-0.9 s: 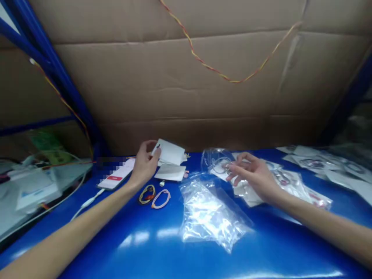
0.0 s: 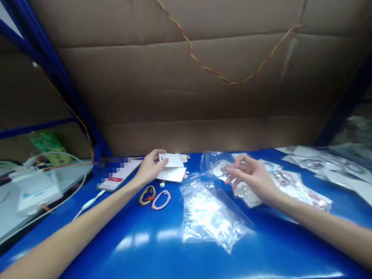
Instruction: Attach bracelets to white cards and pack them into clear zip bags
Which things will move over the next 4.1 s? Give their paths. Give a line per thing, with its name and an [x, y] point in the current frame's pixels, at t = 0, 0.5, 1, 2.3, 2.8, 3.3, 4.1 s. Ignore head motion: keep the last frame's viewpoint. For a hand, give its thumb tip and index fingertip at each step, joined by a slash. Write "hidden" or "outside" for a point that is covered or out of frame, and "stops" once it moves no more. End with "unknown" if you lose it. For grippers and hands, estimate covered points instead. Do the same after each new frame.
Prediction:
gray bracelet: [221, 168] [220, 170] [207, 184] [194, 175] [187, 161] [171, 155] [166, 163]
small clear zip bag: [215, 164] [213, 166] [207, 181] [215, 165] [224, 159] [215, 159] [218, 159]
left hand: [169, 159]/[167, 154] [172, 164]/[171, 158] [186, 180]/[193, 176] [191, 179]/[186, 180] [182, 164]/[178, 166] [172, 158]/[169, 158] [172, 166]/[172, 161]
right hand: [228, 169]/[238, 169] [226, 174]/[235, 172] [222, 185]/[231, 182] [231, 168]/[239, 170] [232, 165]/[241, 171] [227, 172]/[232, 175] [225, 179]/[222, 173]

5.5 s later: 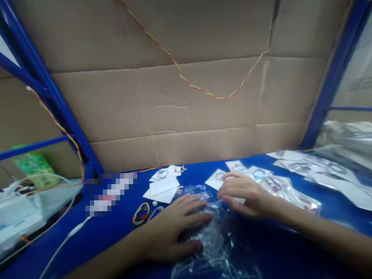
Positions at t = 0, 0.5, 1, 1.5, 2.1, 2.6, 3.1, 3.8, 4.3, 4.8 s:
bagged white card with red bracelet: [245, 184] [239, 185] [238, 181] [237, 180] [236, 182] [235, 181] [235, 183] [237, 183] [250, 181] [247, 181]
left hand: [201, 254]/[215, 216] [197, 242]/[212, 216] [198, 241]/[210, 216] [199, 241]/[211, 216] [198, 240]/[210, 216] [199, 241]/[211, 215] [199, 241]/[211, 215] [199, 241]/[212, 216] [192, 213]/[200, 196] unknown
right hand: [225, 199]/[218, 204] [233, 196]/[226, 178] [232, 187]/[227, 169] [235, 177]/[225, 168] [233, 175]/[224, 171] [234, 171]/[221, 165] [232, 172]/[223, 170] [235, 171]/[225, 169] [239, 159]/[231, 161] [237, 162]/[232, 165]

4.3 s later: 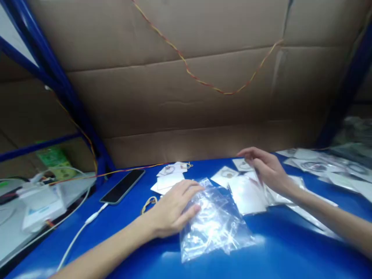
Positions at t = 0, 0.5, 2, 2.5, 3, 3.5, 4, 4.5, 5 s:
bagged white card with red bracelet: [259, 178] [255, 179] [213, 195] [214, 198] [209, 194] [209, 197] [213, 203] [213, 201] [207, 195]
right hand: [247, 157]/[239, 158] [245, 159]/[239, 162] [233, 204]/[218, 192] [225, 200]/[221, 199] [227, 192]/[221, 169] [235, 216]/[219, 190] [233, 210]/[225, 205] [233, 201]/[236, 203] [233, 196]/[228, 196]

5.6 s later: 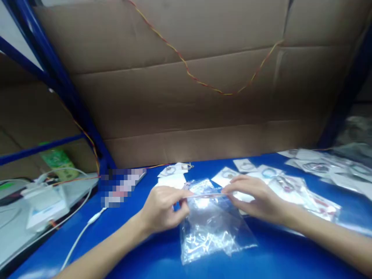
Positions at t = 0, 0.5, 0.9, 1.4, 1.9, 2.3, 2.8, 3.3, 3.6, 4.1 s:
bagged white card with red bracelet: [206, 195] [206, 191] [206, 189] [206, 183] [205, 185] [205, 185] [207, 192] stops
left hand: [183, 199]/[194, 197] [182, 197]/[193, 193] [182, 192]/[191, 188] [183, 191]/[190, 188] [182, 193]/[192, 187] [182, 194]/[193, 188] [184, 197]/[194, 192] stops
right hand: [231, 195]/[224, 196] [231, 189]/[226, 187] [232, 189]/[230, 190] [236, 186]/[228, 187] [234, 178]/[227, 188] [229, 185]/[224, 184] [230, 191]/[227, 189] [232, 191]/[231, 194] stops

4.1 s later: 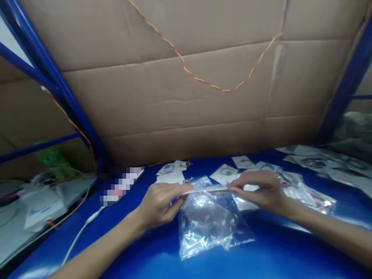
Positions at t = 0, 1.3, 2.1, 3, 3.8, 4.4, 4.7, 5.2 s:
bagged white card with red bracelet: [207, 190] [209, 194] [208, 197] [206, 198] stops
right hand: [231, 189]/[231, 191] [229, 194]/[227, 195] [227, 197]/[224, 198] [227, 201]/[221, 201] stops

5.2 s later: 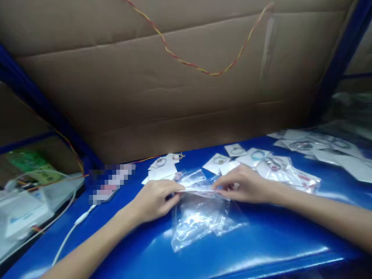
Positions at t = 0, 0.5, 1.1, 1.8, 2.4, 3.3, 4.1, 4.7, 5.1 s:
right hand: [218, 193]/[213, 192] [219, 195]/[213, 195] [218, 196]/[213, 195] [219, 200]/[213, 199] stops

